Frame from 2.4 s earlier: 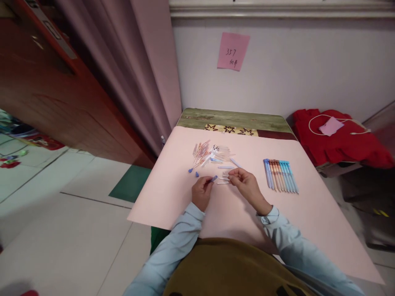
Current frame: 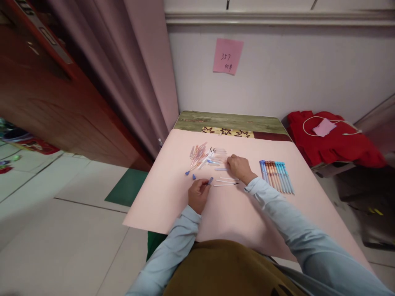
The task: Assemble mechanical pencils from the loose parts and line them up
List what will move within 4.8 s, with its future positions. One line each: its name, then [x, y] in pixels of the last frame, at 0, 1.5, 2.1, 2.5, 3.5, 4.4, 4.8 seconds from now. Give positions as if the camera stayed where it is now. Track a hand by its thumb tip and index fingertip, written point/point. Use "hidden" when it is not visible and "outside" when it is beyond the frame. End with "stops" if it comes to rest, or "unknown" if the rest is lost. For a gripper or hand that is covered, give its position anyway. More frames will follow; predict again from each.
blue pencil upper section with clip: [210, 180] [210, 181] [209, 181] [210, 183] [206, 179] [217, 175] [214, 165]
pale blue pencil barrel: [232, 165] [232, 165] [232, 165] [232, 165] [245, 174] [232, 178] [234, 177]
thin white inner tube: [226, 178] [226, 178] [226, 178] [228, 178] [229, 177] [220, 172] [218, 169]
left hand: [209, 186]/[209, 183] [209, 186]/[210, 183] [209, 186]/[210, 183] [210, 187]/[210, 183] [209, 183]/[208, 181] [221, 181]/[219, 174] [217, 170]/[215, 166]
right hand: [230, 163]/[230, 165] [231, 171]/[228, 168] [240, 180]/[238, 179] [240, 179]/[238, 179] [243, 179]/[243, 176] [223, 178]/[222, 181] [230, 177]/[226, 178]

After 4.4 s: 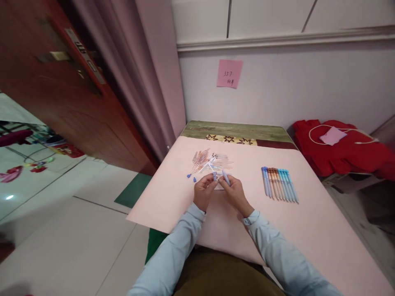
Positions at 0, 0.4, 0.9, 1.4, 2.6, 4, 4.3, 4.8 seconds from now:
blue pencil upper section with clip: [215, 176] [212, 166] [209, 155] [215, 162] [211, 180] [206, 176] stops
pale blue pencil barrel: [226, 178] [228, 176] [225, 178] [225, 179] [234, 177] [227, 178] [226, 180] [225, 182]
thin white inner tube: [219, 175] [217, 172] [212, 163] [217, 171] [222, 176] [218, 177] stops
left hand: [217, 182]/[217, 176] [214, 171]/[213, 168] [214, 161]/[211, 156] [219, 166]/[217, 162] [212, 183]/[213, 179] [210, 175]/[211, 175] stops
right hand: [220, 179]/[220, 183] [227, 179]/[223, 181] [225, 180]/[222, 184] [225, 181]/[222, 183] [231, 177]/[232, 176] [226, 180]/[228, 178] [225, 180]/[228, 179] [223, 182]/[226, 181]

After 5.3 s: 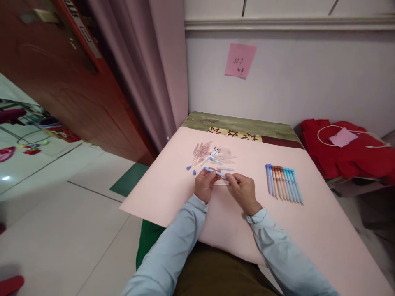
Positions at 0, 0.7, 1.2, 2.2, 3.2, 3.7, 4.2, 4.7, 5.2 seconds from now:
blue pencil upper section with clip: [209, 170] [207, 165] [207, 169] [207, 168] [208, 169] [209, 168] [222, 158] [214, 164] [210, 171]
pale blue pencil barrel: [223, 176] [222, 175] [221, 176] [221, 177] [221, 178] [221, 178] [230, 169] [224, 173] [221, 177]
left hand: [216, 171]/[214, 170] [213, 171]/[212, 170] [215, 172]/[215, 170] [216, 172]/[215, 171] [217, 173]/[215, 172] [215, 170]/[217, 172] [196, 169]/[192, 166] [194, 172]/[195, 170] [200, 170]/[199, 167]
right hand: [228, 175]/[227, 182] [226, 177]/[227, 180] [228, 177]/[228, 187] [226, 178]/[225, 188] [222, 181]/[222, 182] [223, 181]/[224, 182] [233, 172]/[232, 171] [230, 175]/[228, 173] [228, 177]/[225, 175]

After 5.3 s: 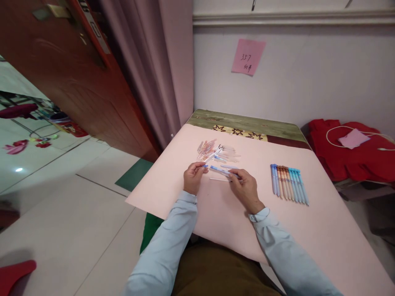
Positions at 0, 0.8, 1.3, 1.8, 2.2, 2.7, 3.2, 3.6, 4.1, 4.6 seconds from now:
blue pencil upper section with clip: [214, 169] [211, 171] [210, 168] [262, 163] [268, 166] stops
pale blue pencil barrel: [225, 174] [222, 177] [222, 177] [268, 173] [273, 175] [271, 179] stops
blue pencil cap: [206, 166] [206, 168] [206, 163] [261, 157] [268, 161] stops
left hand: [205, 167]/[204, 164] [206, 167]/[203, 162] [206, 168]/[204, 162] [204, 165]/[203, 164] [205, 166]/[204, 165] [206, 168]/[205, 167] [205, 173]/[206, 172] stops
right hand: [232, 175]/[229, 173] [225, 180]/[225, 178] [225, 181]/[224, 181] [266, 179]/[265, 181] [273, 181]/[272, 182] [271, 181]/[274, 181] [276, 191]/[283, 189] [272, 193]/[275, 195] [275, 193]/[276, 196] [270, 181]/[276, 182]

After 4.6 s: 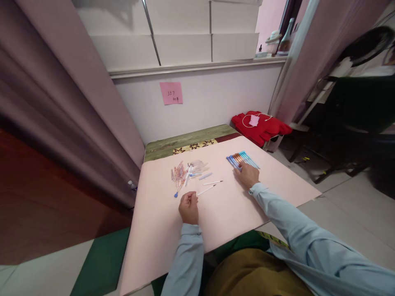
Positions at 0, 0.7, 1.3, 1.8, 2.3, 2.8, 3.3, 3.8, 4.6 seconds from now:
blue pencil upper section with clip: [194, 175] [194, 175] [194, 175] [194, 175] [194, 175] [195, 176] [199, 173] [191, 192] [193, 194]
left hand: [195, 194]/[194, 194] [195, 194]/[194, 194] [194, 193]/[194, 193] [195, 193]/[195, 193] [195, 193]/[196, 193] [195, 193]/[196, 194] [194, 191]/[191, 191] [187, 190]/[189, 191] [196, 192]/[192, 191]
right hand: [237, 169]/[240, 167] [236, 168]/[239, 167] [231, 172]/[231, 175] [215, 175]/[214, 176] [200, 172]/[199, 174] [198, 176]/[198, 175] [201, 174]/[200, 174] [202, 177]/[202, 179] [198, 177]/[199, 178]

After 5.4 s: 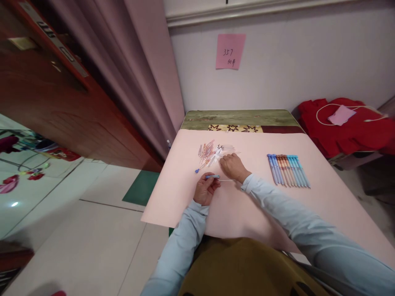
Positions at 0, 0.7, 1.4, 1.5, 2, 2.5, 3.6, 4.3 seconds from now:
left hand: [214, 177]/[212, 175] [213, 176]/[211, 175] [211, 176]/[212, 175] [211, 176]/[212, 176] [209, 173]/[208, 174] stops
right hand: [222, 164]/[222, 165] [223, 175]/[223, 176] [215, 175]/[220, 178] [215, 175]/[220, 181] [239, 167]/[239, 170] [246, 170]/[243, 169] [225, 161]/[226, 156] [233, 164]/[231, 162]

